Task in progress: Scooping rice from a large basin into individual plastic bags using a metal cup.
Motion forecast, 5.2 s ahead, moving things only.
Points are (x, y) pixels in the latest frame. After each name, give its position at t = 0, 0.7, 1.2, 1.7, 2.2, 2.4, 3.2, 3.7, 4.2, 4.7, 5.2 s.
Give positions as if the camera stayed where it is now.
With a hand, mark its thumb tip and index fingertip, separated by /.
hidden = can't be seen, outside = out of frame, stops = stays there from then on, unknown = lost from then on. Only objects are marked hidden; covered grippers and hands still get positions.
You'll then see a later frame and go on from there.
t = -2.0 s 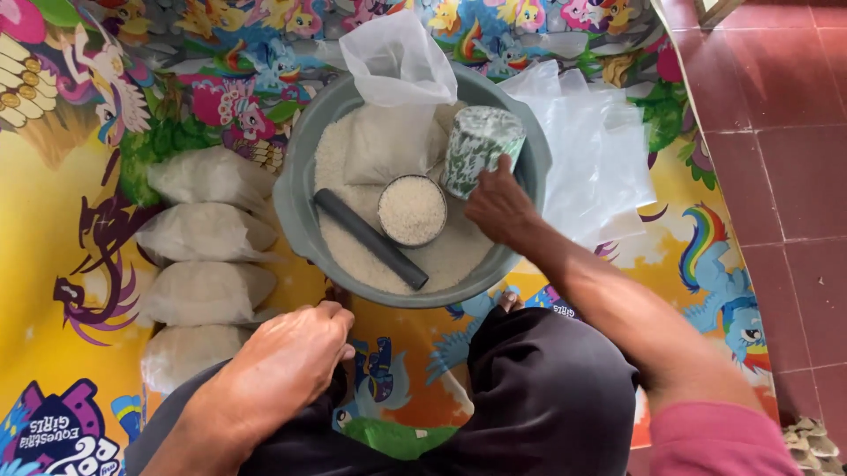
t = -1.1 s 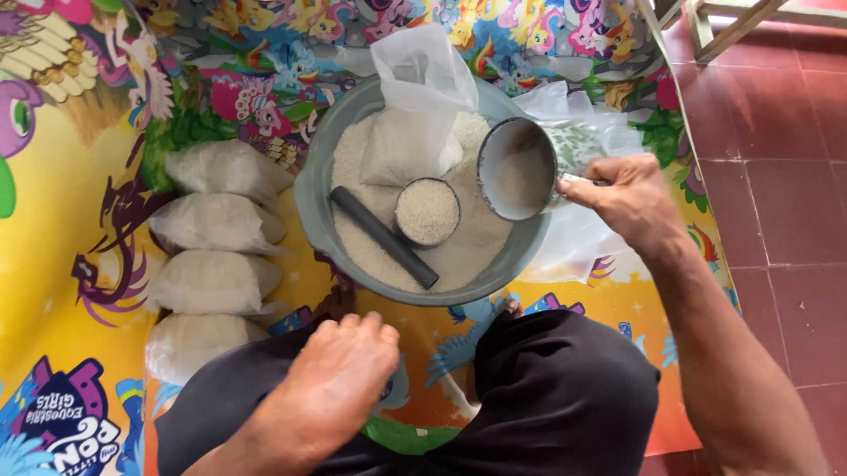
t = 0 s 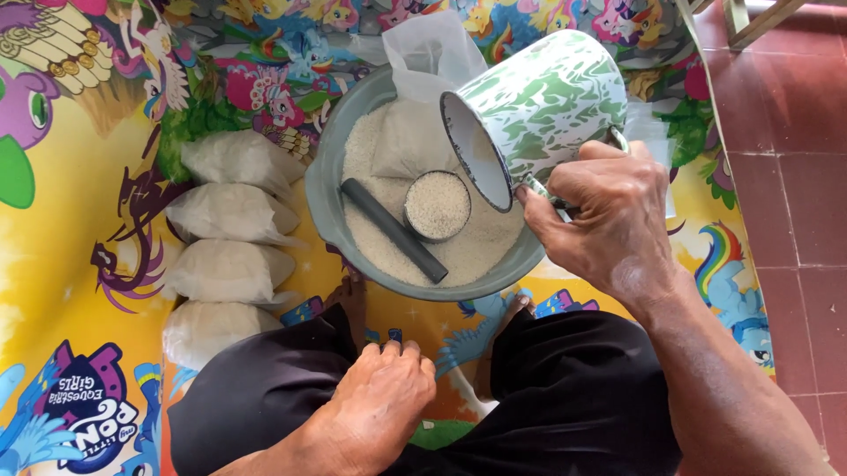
green and white enamel mug: (533, 116) (521, 108) (509, 102) (506, 97) (513, 102) (523, 98) (517, 102) (519, 107) (538, 95) (532, 91) (745, 101)
left hand: (401, 395)/(407, 387) (407, 391)/(412, 383) (404, 404)/(411, 387) (402, 401)/(410, 384) (406, 394)/(411, 382) (407, 399)/(412, 386) (407, 404)/(413, 388) (405, 398)/(411, 388) (404, 397)/(408, 387) (406, 398)/(408, 389) (383, 383)/(392, 371)
right hand: (533, 189)/(572, 228) (531, 178)/(572, 219) (522, 174)/(562, 218) (518, 170)/(563, 216) (533, 180)/(566, 224) (533, 171)/(567, 217) (528, 179)/(563, 222) (525, 183)/(554, 229) (530, 169)/(552, 214) (514, 169)/(528, 205) (735, 145)/(742, 193)

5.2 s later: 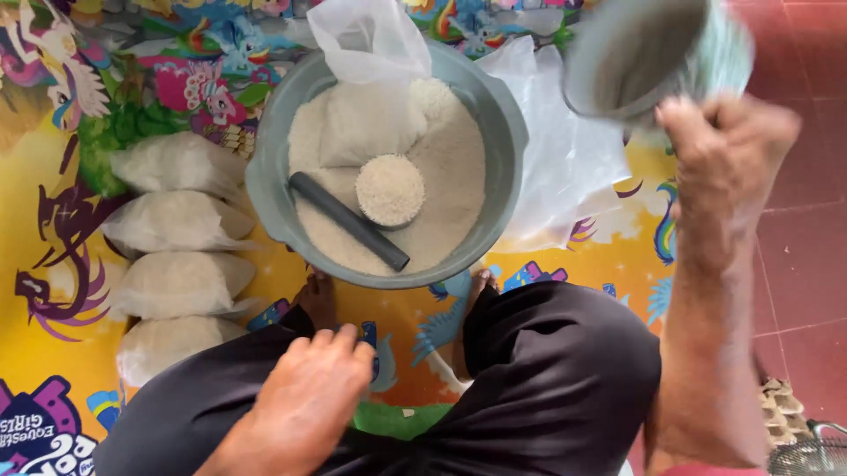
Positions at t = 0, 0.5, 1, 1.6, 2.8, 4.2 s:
green and white enamel mug: (655, 56) (534, 206) (524, 210) (514, 255) stops
dark gray pipe: (349, 221) (349, 221) (346, 207) (314, 211) (382, 151) (372, 171)
left hand: (344, 380)/(352, 367) (367, 338)/(383, 308) (389, 275)/(406, 256) (311, 223)/(323, 194) (316, 148)/(302, 136) (313, 170)/(305, 163)
right hand: (673, 103)/(682, 153) (559, 231)/(558, 243) (550, 243)/(555, 245) (589, 259)/(600, 244) (455, 162)/(440, 141) (435, 175)/(421, 151)

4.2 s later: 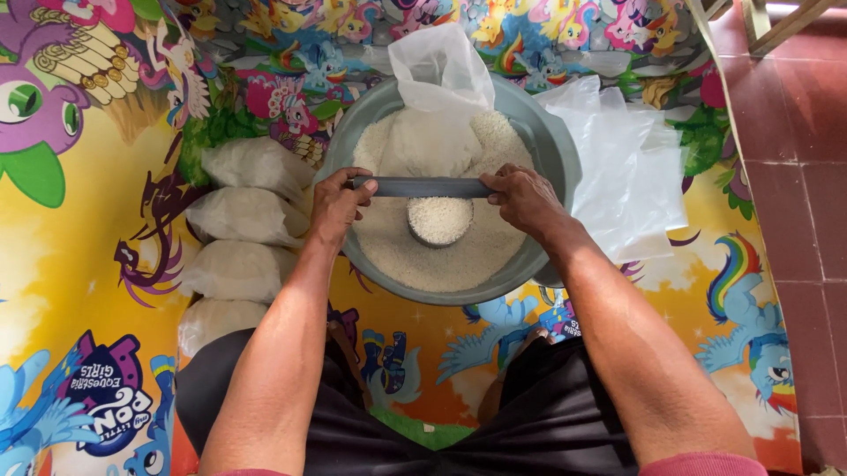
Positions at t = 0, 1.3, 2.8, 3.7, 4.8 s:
left hand: (374, 182)/(367, 175) (374, 190)/(367, 184) (375, 196)/(369, 190) stops
right hand: (486, 197)/(475, 174) (489, 205)/(475, 186) stops

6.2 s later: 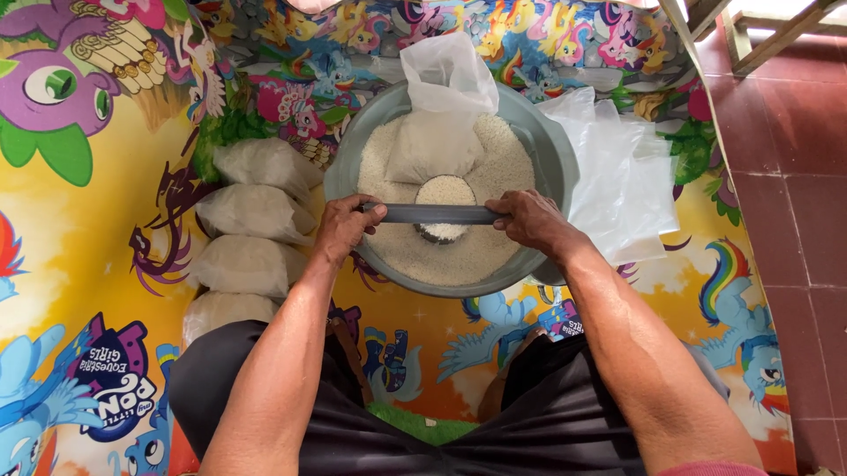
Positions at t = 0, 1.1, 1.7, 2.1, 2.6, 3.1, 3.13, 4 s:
dark gray pipe: (435, 214) (437, 218) (439, 218) (438, 221) (440, 221) (439, 225) (438, 219) (315, 243)
left hand: (383, 209)/(378, 206) (384, 210)/(378, 207) (385, 211)/(379, 208) (384, 212)/(378, 210) (384, 212)/(378, 211) (385, 211)/(378, 210) (381, 203)/(375, 200) (320, 226)/(302, 231)
right hand: (492, 225)/(480, 206) (493, 228)/(481, 211) (493, 228)/(482, 213) (493, 232)/(482, 217) (497, 231)/(483, 217) (498, 242)/(485, 231) (496, 236)/(486, 226) (507, 154)/(511, 165)

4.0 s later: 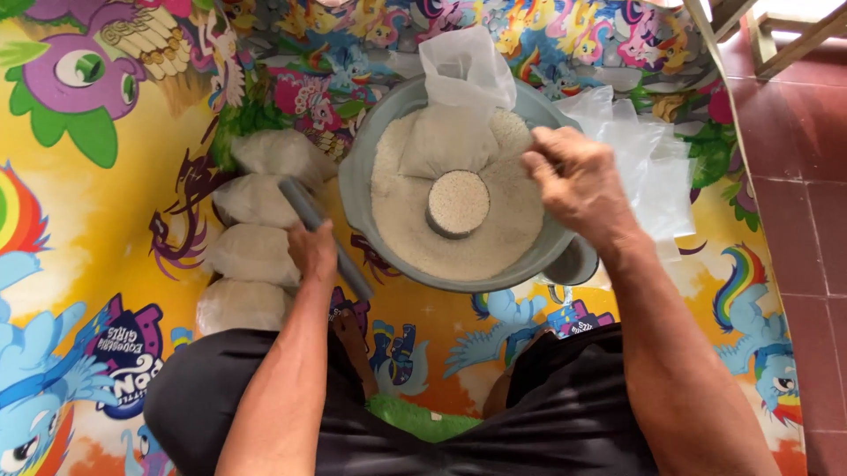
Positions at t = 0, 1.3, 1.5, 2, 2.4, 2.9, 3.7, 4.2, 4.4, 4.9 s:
dark gray pipe: (326, 238) (423, 235) stops
metal measuring cup: (458, 205) (458, 205) (458, 205) (458, 205) (458, 205) (458, 205) (465, 213) (473, 170) (482, 151) (506, 146)
open plastic bag of rice: (458, 106) (473, 86) (465, 101) (479, 118) (489, 70) (485, 126) (475, 144) (485, 96) (485, 72) (466, 102)
left hand: (332, 221)/(313, 226) (446, 104)/(421, 123) (425, 125)/(427, 131) (432, 132)/(434, 135) (416, 72)/(422, 73) (427, 152)/(428, 153) (430, 191)/(443, 179) (443, 134)/(440, 123) (457, 110)/(462, 124) (457, 156)/(481, 162)
right hand: (522, 155)/(526, 166) (477, 133)/(473, 145) (469, 163)/(466, 174) (496, 128)/(515, 138) (521, 78)/(519, 81) (539, 136)/(543, 140) (493, 246)/(489, 214) (464, 193)/(482, 167) (484, 170)/(494, 138) (519, 137)/(495, 108)

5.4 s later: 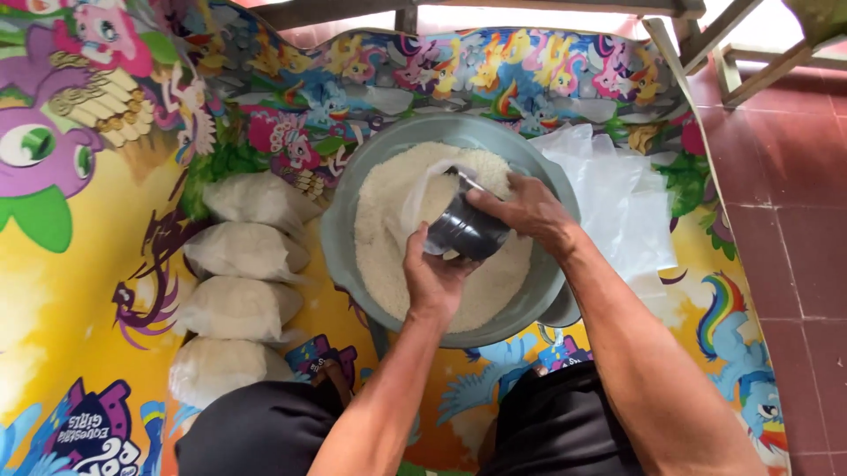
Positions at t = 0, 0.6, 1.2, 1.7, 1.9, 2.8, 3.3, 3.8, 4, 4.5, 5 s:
metal measuring cup: (466, 217) (464, 208) (471, 214) (469, 212) (465, 212) (516, 175) (514, 177) (506, 168) (504, 168) (507, 163) (510, 159)
open plastic bag of rice: (422, 208) (424, 202) (425, 201) (423, 199) (424, 198) (445, 190) (441, 202) (433, 196) (429, 192) (437, 202) (429, 204)
left hand: (420, 221)/(440, 225) (437, 205)/(445, 212) (428, 214)/(435, 219) (434, 212)/(438, 217) (434, 212)/(439, 215) (441, 202)/(450, 209) (412, 191)/(397, 179) (423, 205)/(421, 195) (419, 230)/(424, 228) (416, 191)/(393, 185) (398, 188)/(389, 195)
right hand: (471, 194)/(509, 182) (452, 193)/(479, 210) (524, 212)/(541, 223) (468, 176)/(497, 202) (451, 185)/(477, 206) (499, 162)/(531, 164) (476, 169)/(513, 163) (476, 163)/(515, 159) (479, 162)/(517, 156) (483, 157)/(530, 145) (491, 154)/(538, 143)

